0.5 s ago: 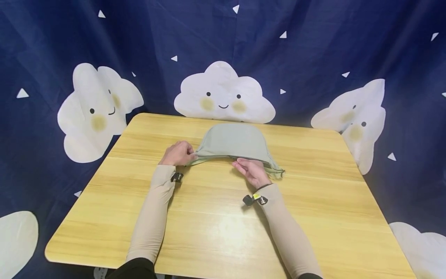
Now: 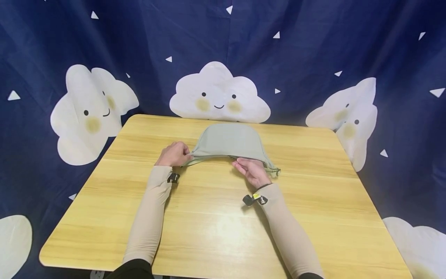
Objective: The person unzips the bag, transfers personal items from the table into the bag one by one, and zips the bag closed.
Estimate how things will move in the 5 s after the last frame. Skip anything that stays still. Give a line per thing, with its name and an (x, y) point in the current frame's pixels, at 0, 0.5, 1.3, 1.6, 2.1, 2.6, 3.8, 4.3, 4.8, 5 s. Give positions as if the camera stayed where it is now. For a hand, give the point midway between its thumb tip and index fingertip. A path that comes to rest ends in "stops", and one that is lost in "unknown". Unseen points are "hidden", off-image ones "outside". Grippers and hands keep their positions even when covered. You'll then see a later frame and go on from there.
right hand: (235, 160) (239, 161) (243, 162) (244, 162) (248, 163) (251, 164) (258, 165) (260, 166) (262, 165) (264, 166)

